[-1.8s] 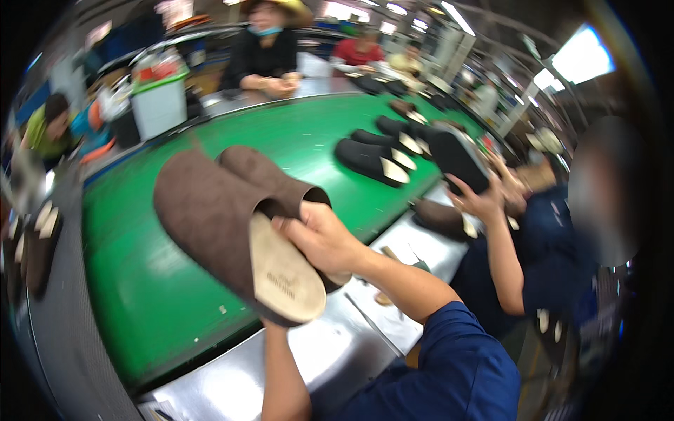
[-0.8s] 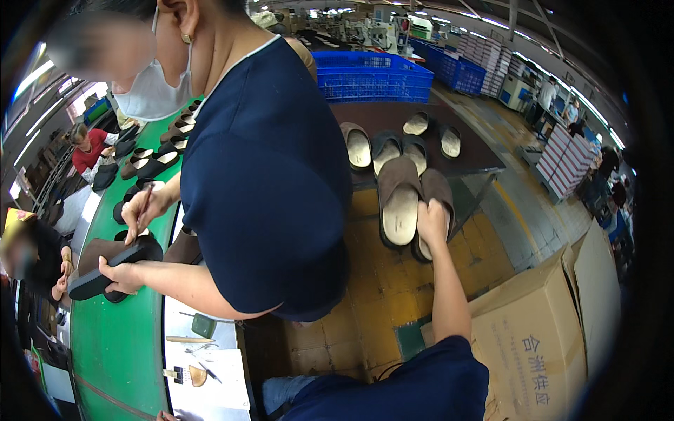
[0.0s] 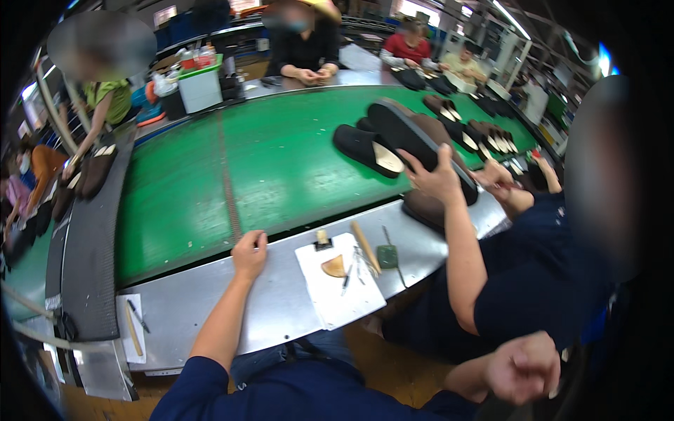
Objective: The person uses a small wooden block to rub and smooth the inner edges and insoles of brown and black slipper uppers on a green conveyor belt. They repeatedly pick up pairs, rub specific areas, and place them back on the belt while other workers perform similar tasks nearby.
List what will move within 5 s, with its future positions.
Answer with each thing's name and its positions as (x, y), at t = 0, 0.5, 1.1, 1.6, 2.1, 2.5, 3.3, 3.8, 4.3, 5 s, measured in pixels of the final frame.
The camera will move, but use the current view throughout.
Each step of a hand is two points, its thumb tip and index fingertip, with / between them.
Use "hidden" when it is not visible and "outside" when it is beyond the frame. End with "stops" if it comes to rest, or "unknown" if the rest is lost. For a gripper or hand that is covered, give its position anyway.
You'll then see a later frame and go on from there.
black slipper (left foot): (366, 151) (369, 152) (360, 161) (254, 230) (215, 286) (218, 286) (225, 291) (209, 257) (203, 252) (206, 271)
black slipper (right foot): (368, 125) (384, 135) (378, 147) (287, 207) (260, 275) (261, 273) (270, 276) (258, 235) (250, 228) (251, 245)
left hand: (263, 236)/(261, 234) (269, 234)/(268, 233) (271, 238)/(269, 238) (214, 261)/(215, 254) (217, 297)/(211, 274) (214, 297)/(207, 273) (220, 306)/(202, 300) (196, 278)/(210, 263) (186, 270)/(186, 246) (172, 268)/(186, 254)
right hand: (525, 394)/(541, 356) (397, 161)/(407, 150) (376, 150)/(381, 142) (280, 223)/(287, 219) (284, 268)/(284, 255) (280, 266)/(279, 250) (282, 287)/(297, 270) (275, 242)/(260, 244) (273, 231)/(264, 218) (277, 224)/(264, 221)

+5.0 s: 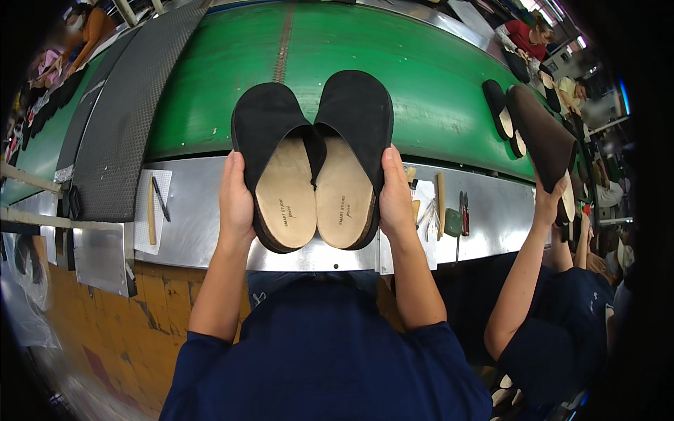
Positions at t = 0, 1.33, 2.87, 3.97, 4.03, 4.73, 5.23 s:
black slipper (left foot): (274, 166) (277, 200) (257, 161) (309, 196) (311, 197) (302, 198) (259, 190)
black slipper (right foot): (352, 158) (372, 201) (346, 176) (355, 213) stops
small tan wedge block: (409, 210) (409, 210) (409, 210) (381, 197) (362, 203) (392, 159) (387, 216)
left hand: (236, 153)/(258, 140) (260, 188)/(291, 181) (250, 137)/(240, 135) (275, 183)/(283, 169) (279, 185)/(285, 170) (259, 164)/(275, 162) (232, 143)/(226, 133)
right hand: (391, 147)/(369, 136) (351, 217)/(367, 183) (393, 202)/(369, 190) (380, 192)/(396, 177) (353, 192)/(373, 177) (374, 156)/(385, 153) (389, 214)/(401, 205)

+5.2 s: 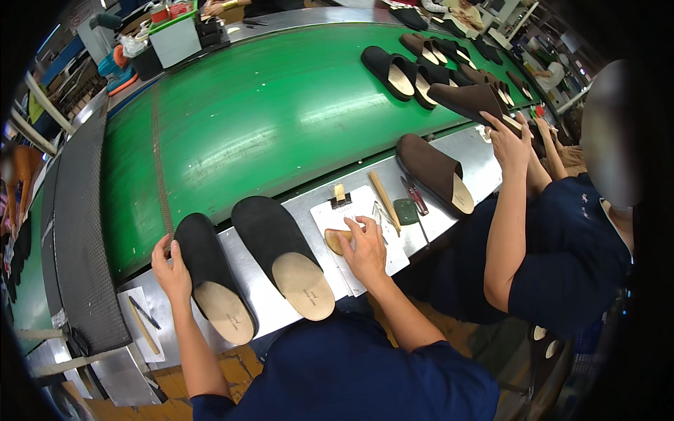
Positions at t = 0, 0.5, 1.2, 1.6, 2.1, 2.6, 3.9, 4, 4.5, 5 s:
black slipper (left foot): (213, 277) (195, 280) stops
black slipper (right foot): (282, 256) (279, 253) (147, 308) (120, 334) (122, 343) (144, 361) (133, 395) (141, 383) (249, 242) (234, 258)
red thread snips: (415, 196) (415, 196) (401, 191) (401, 192) (392, 178) (335, 223) (316, 266) (348, 251) (365, 247) (359, 250)
left hand: (173, 243)/(165, 236) (219, 196)/(218, 192) (168, 251)/(158, 215) (189, 252)/(166, 223) (174, 242)/(175, 228) (218, 246)/(203, 223) (209, 266)/(180, 232) (208, 266)/(176, 234) (265, 250)/(252, 226) (235, 258)/(258, 227)
right hand: (338, 238)/(346, 223) (310, 266)/(301, 234) (400, 195)/(407, 185) (401, 192)/(404, 187) (393, 185)/(390, 172) (323, 226)/(317, 193) (271, 259)/(281, 235) (301, 249)/(312, 224) (347, 243)/(346, 225) (340, 247)/(339, 230)

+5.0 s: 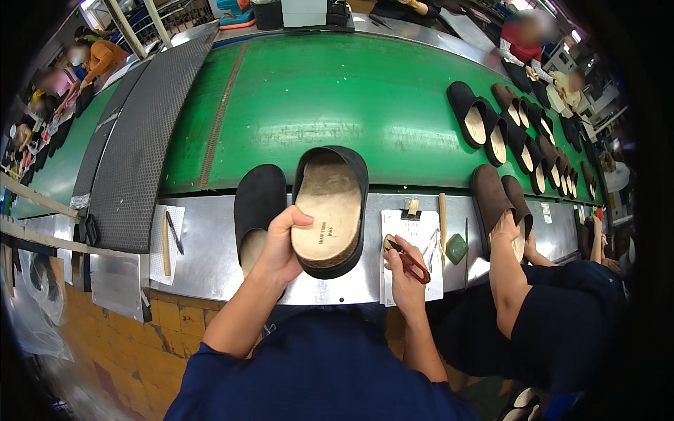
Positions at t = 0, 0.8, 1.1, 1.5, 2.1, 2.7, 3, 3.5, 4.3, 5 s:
black slipper (right foot): (330, 210) (303, 187) (299, 186) (305, 212) (306, 205) (278, 209) (275, 206) (279, 205) (287, 205) (309, 214)
red thread snips: (410, 262) (366, 301) (367, 312) (448, 237) (451, 228) stops
clear pen with black grip: (418, 256) (418, 256) (418, 256) (418, 256) (416, 245) (366, 299) (371, 305) (376, 304) (387, 300) (429, 237)
left hand: (303, 218)/(334, 201) (278, 236)/(306, 201) (273, 234)/(295, 200) (275, 247)/(300, 218) (291, 229)/(313, 221) (279, 246)/(299, 227) (274, 250)/(292, 228) (276, 249)/(294, 228) (282, 245)/(301, 227) (298, 238)/(319, 228)
right hand: (392, 253)/(396, 239) (355, 274)/(354, 251) (361, 290)/(357, 272) (452, 234)/(454, 226) (410, 260)/(420, 264) (341, 272)/(350, 265) (341, 278)/(351, 273) (344, 276)/(354, 274) (358, 274)/(366, 276) (382, 254)/(397, 244)

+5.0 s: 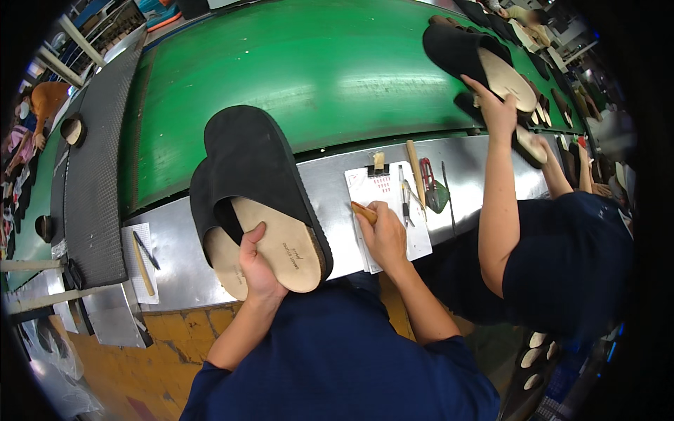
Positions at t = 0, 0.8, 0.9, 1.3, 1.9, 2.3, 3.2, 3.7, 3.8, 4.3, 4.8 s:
black slipper (right foot): (265, 198) (250, 195) (247, 195) (245, 197) (233, 199) (234, 199) (291, 214) (291, 210) (295, 211) (290, 209) (285, 212)
small tan wedge block: (364, 213) (344, 240) (342, 242) (342, 248) (340, 250) (339, 257) (345, 176) (357, 202) (362, 189) (362, 197) (333, 241)
left hand: (259, 226)/(280, 210) (254, 240)/(273, 219) (252, 242)/(270, 223) (252, 250)/(269, 226) (246, 256)/(259, 230) (245, 258)/(257, 233) (274, 265)/(295, 238) (277, 266)/(294, 239) (279, 268)/(294, 241) (274, 268)/(291, 242) (271, 262)/(291, 235)
right hand: (357, 219)/(371, 205) (332, 253)/(334, 238) (331, 253)/(333, 242) (329, 257)/(337, 252) (326, 263)/(335, 259) (326, 266)/(334, 263) (319, 181)/(335, 161) (334, 192)/(351, 180) (340, 185)/(356, 173) (339, 192)/(357, 179) (325, 225)/(334, 211)

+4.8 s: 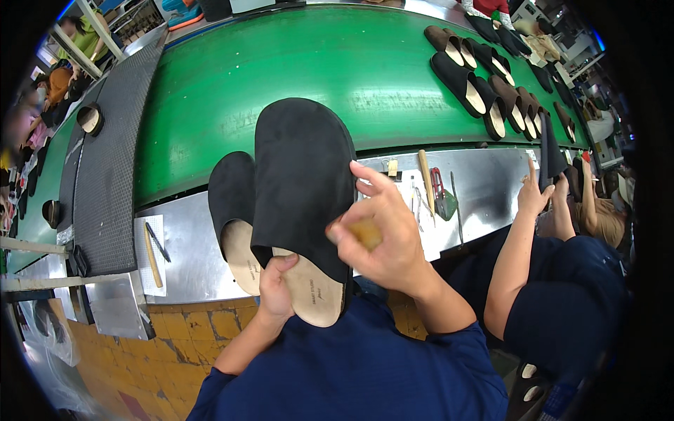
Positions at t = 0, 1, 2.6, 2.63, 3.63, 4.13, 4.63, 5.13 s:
black slipper (right foot): (304, 208) (275, 200) (215, 213) (214, 214) (200, 223) (211, 215) (223, 203) (313, 174)
small tan wedge block: (356, 233) (353, 252) (376, 203) stops
small metal nippers: (421, 205) (421, 205) (331, 227) (325, 227) (330, 227) (329, 219) (350, 201) hidden
left hand: (288, 256)/(309, 232) (273, 238)/(292, 221) (263, 231)/(250, 210) (266, 232)/(250, 212) (260, 235)/(239, 219) (244, 236)/(243, 212) (244, 224)/(246, 204) (241, 237)/(226, 214)
right hand: (348, 218)/(358, 204) (347, 254)/(351, 235) (340, 232)/(357, 231) (334, 232)/(352, 231) (337, 237)/(359, 237) (334, 228)/(352, 231) (357, 211)/(366, 215) (331, 182)/(320, 172)

